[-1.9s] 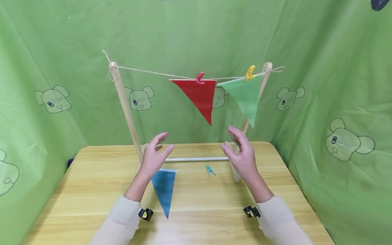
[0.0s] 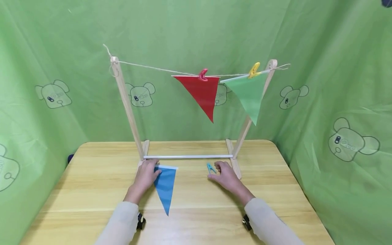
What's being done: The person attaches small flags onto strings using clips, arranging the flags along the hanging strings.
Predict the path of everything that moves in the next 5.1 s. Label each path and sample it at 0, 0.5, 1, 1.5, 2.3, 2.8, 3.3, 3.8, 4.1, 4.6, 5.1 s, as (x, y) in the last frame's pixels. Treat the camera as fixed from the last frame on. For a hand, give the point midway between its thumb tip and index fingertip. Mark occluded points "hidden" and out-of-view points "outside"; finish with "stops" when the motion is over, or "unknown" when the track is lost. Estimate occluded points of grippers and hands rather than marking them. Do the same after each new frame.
blue triangular flag: (165, 184) (166, 184) (165, 184) (165, 183) (165, 185) (166, 186) (169, 187) (168, 187) (169, 186) (172, 180) (172, 174)
light blue clip: (211, 169) (211, 169) (211, 169) (211, 169) (211, 168) (211, 168) (210, 171) (213, 168) (212, 169) (215, 164) (215, 161)
left hand: (170, 165) (169, 166) (167, 167) (165, 168) (166, 169) (167, 169) (170, 169) (172, 168) (174, 167) (174, 163) (175, 158)
right hand: (221, 169) (219, 171) (219, 171) (219, 171) (221, 171) (221, 171) (222, 172) (223, 169) (223, 169) (224, 165) (225, 161)

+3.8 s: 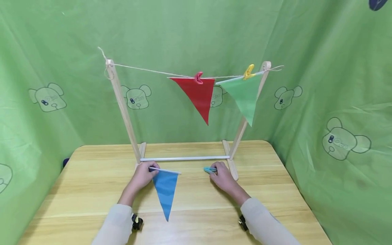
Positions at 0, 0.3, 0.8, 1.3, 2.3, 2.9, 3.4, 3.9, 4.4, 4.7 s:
blue triangular flag: (165, 189) (166, 188) (169, 182) (169, 176) (172, 162) (172, 152) (170, 145) (165, 137) (160, 131) (158, 124)
light blue clip: (210, 169) (209, 170) (212, 165) (212, 161) (212, 148) (208, 132) (204, 123) (199, 114) (191, 105) (184, 98)
left hand: (169, 170) (171, 169) (171, 164) (172, 160) (173, 149) (172, 139) (168, 131) (162, 123) (158, 113) (155, 107)
right hand: (220, 170) (220, 170) (221, 166) (222, 161) (224, 148) (221, 132) (216, 123) (211, 115) (204, 105) (199, 98)

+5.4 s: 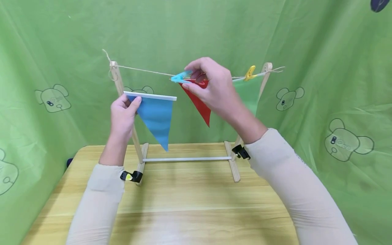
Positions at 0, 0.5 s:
blue triangular flag: (156, 115) (155, 106)
light blue clip: (181, 77) (176, 67)
left hand: (151, 96) (150, 88)
right hand: (195, 79) (190, 69)

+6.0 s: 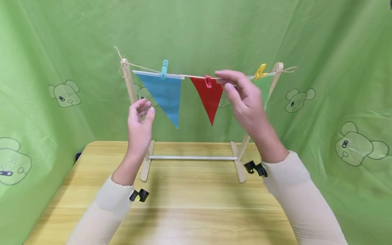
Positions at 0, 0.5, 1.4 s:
left hand: (161, 104) (173, 123) (184, 150)
right hand: (231, 80) (245, 114) (236, 146)

